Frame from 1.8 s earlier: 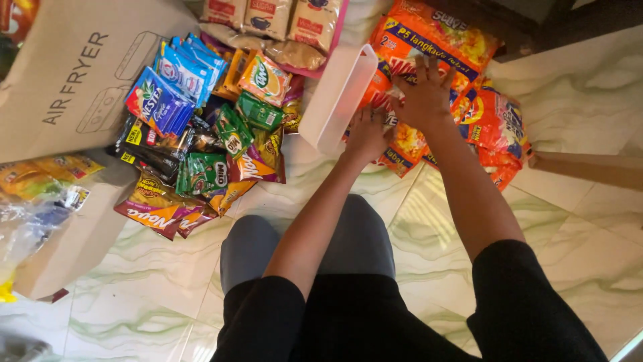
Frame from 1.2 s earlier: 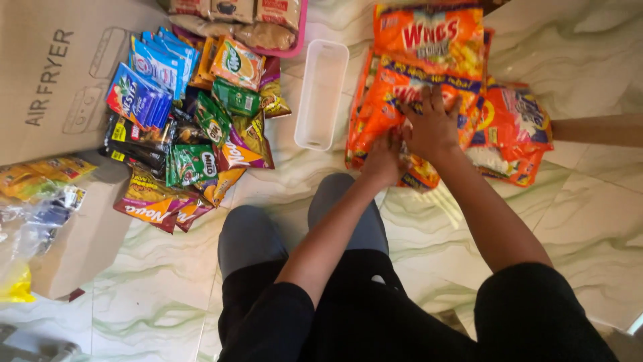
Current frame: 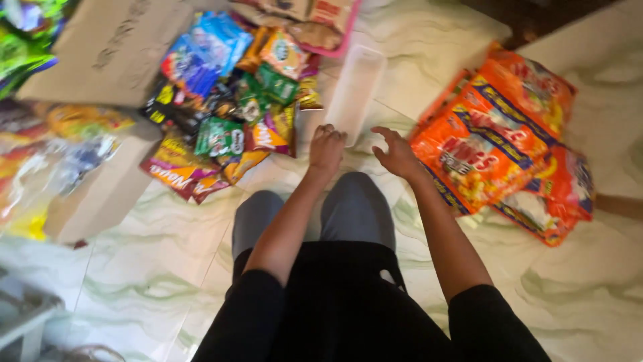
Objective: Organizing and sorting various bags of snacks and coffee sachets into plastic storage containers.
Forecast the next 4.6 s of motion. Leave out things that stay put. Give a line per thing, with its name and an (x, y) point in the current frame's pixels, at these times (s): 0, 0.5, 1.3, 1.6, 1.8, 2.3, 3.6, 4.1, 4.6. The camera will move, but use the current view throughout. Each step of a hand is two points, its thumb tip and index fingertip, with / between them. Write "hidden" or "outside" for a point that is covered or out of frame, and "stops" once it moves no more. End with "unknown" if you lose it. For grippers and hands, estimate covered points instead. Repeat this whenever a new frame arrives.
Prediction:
white plastic bin: (354, 96) (348, 72) outside outside hidden hidden hidden hidden hidden
left hand: (337, 152)/(342, 136) (332, 146)/(351, 132) outside outside outside unknown
right hand: (374, 149)/(374, 128) (356, 98)/(360, 75) outside outside outside unknown

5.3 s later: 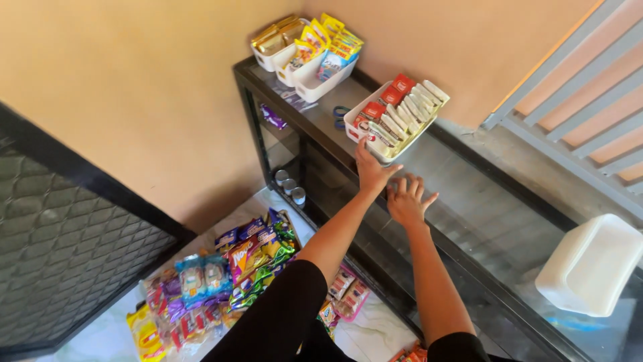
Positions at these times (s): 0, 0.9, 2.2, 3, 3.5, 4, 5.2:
clear plastic sachet bin: (405, 123) (399, 165) (325, 324) (310, 321) (310, 321) (328, 313) (374, 305)
left hand: (402, 166)/(365, 137) (384, 201)/(353, 180) (303, 308)/(313, 289) (295, 317)/(304, 303) (296, 312)/(306, 302) (314, 308)/(320, 297) (358, 325)/(358, 311)
right hand: (390, 189)/(396, 181) (425, 172)/(427, 160) (352, 313)/(363, 286) (330, 316)/(335, 301) (324, 319)/(326, 304) (340, 316)/(343, 304) (376, 325)/(383, 314)

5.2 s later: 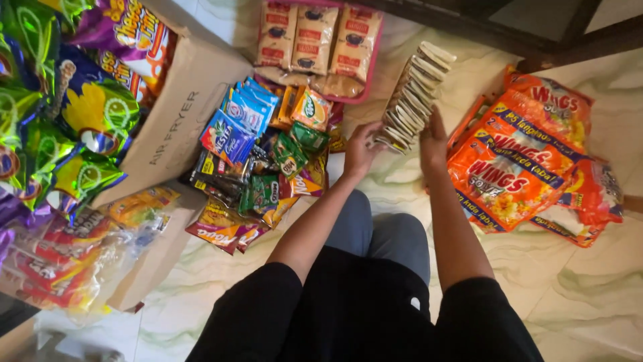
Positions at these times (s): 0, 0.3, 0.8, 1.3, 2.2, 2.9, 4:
clear plastic sachet bin: (412, 99) (404, 80) stops
cream Kopiko coffee sachet: hidden hidden (269, 103) (275, 123) stops
cream Kopiko coffee sachet: hidden hidden hidden (379, 121) (342, 126) (244, 85) (246, 97)
left hand: (389, 147)/(383, 123) (376, 131)/(373, 129) (262, 154)/(252, 140) (344, 145)/(349, 127) (339, 133)/(331, 110) (248, 148)/(231, 116) (401, 115)/(389, 101)
right hand: (427, 130)/(437, 106) (410, 138)/(422, 121) (278, 122)/(290, 93) (378, 127)/(378, 117) (357, 108)/(360, 104) (267, 108)/(251, 94) (423, 96)/(433, 80)

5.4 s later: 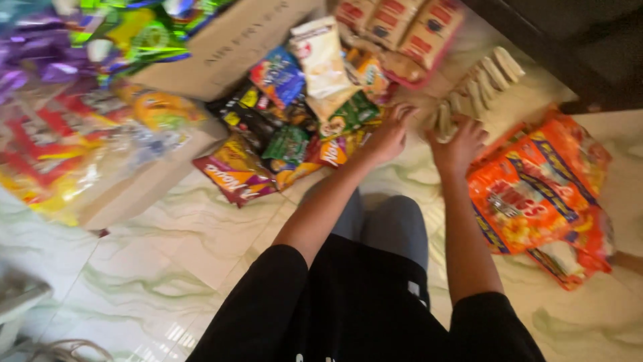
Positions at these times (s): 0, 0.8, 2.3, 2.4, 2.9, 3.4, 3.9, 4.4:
cream Kopiko coffee sachet: (444, 121) (426, 96) (251, 88) stops
cream Kopiko coffee sachet: hidden hidden (443, 118) (453, 121) (386, 100) (271, 57) (292, 72) (292, 72)
left hand: (401, 134)/(417, 108) (419, 123)/(404, 97) (418, 133)/(441, 100) (420, 133)/(440, 100) (378, 115)/(367, 84) (265, 78)/(256, 59) (385, 101)/(394, 74) (437, 142)/(453, 106)
right hand: (428, 131)/(457, 118) (462, 106)/(478, 94) (427, 154)/(440, 128) (438, 151)/(448, 127) (398, 117)/(395, 96) (283, 99)/(269, 67) (385, 108)/(387, 84) (443, 149)/(453, 127)

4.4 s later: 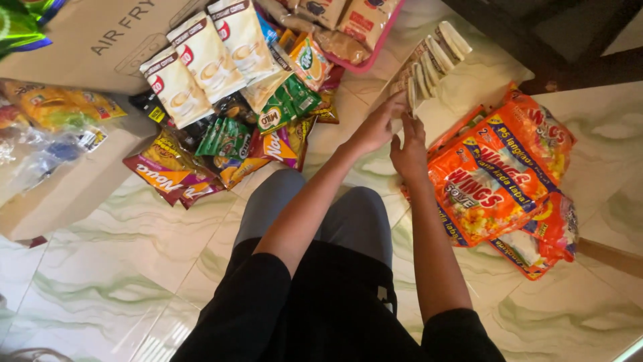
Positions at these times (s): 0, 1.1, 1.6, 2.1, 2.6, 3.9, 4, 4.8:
clear plastic sachet bin: (422, 72) (422, 72) (422, 72) (379, 99) (384, 90) (355, 99) stops
cream Kopiko coffee sachet: (411, 96) (278, 85) (266, 106) stops
cream Kopiko coffee sachet: hidden hidden hidden (352, 114) (357, 105) (170, 119) stops
left hand: (388, 129)/(402, 90) (254, 135)/(241, 116) (329, 131)/(335, 112) (337, 148)/(345, 130) (357, 121)/(347, 113) (236, 124)/(218, 99) (278, 121)/(267, 95) (312, 116)/(306, 97)
right hand: (395, 137)/(404, 112) (271, 124)/(268, 107) (368, 129)/(373, 107) (361, 155)/(354, 142) (384, 137)/(372, 119) (248, 114)/(226, 103) (293, 108)/(275, 98) (334, 118)/(341, 83)

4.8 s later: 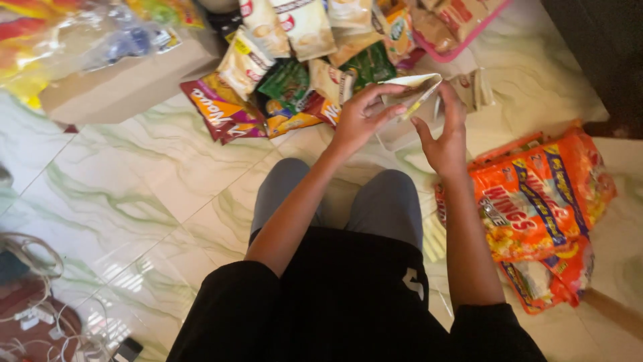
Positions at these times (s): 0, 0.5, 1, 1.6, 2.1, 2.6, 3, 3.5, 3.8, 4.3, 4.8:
clear plastic sachet bin: (442, 109) (442, 109) (442, 109) (442, 109) (442, 109) (442, 109) (442, 109) (442, 109) (442, 109) (443, 99) (405, 112)
cream Kopiko coffee sachet: (304, 28) (304, 28) outside (295, 9) stops
cream Kopiko coffee sachet: (246, 62) (246, 62) (246, 62) (246, 62) (246, 62) (246, 62) (266, 68) (237, 71) stops
cream Kopiko coffee sachet: (414, 93) outside outside (333, 1) stops
cream Kopiko coffee sachet: hidden hidden hidden (447, 96) (436, 104) (330, 79) (277, 19) (262, 13) stops
cream Kopiko coffee sachet: hidden (469, 98) (469, 98) (469, 98) (469, 98) (469, 98) (469, 98) (469, 98) (462, 97) (451, 95) (310, 36)
left hand: (400, 110)/(400, 89) (329, 63)/(320, 15) (302, 31)/outside (430, 135)/(442, 111) (429, 124)/(417, 104) (323, 87)/(301, 43) (256, 46)/(236, 22) (269, 73)/(253, 38) (391, 85)/(399, 52) (438, 120)/(426, 70) (299, 56)/(296, 41)
right hand: (417, 119)/(444, 86) outside outside (456, 107)/(451, 80) (432, 138)/(443, 103) (340, 83)/(340, 77) (285, 53)/(256, 33) (300, 61)/(276, 23) (444, 86)/(447, 56) (467, 100)/(472, 90) (316, 95)/(302, 59)

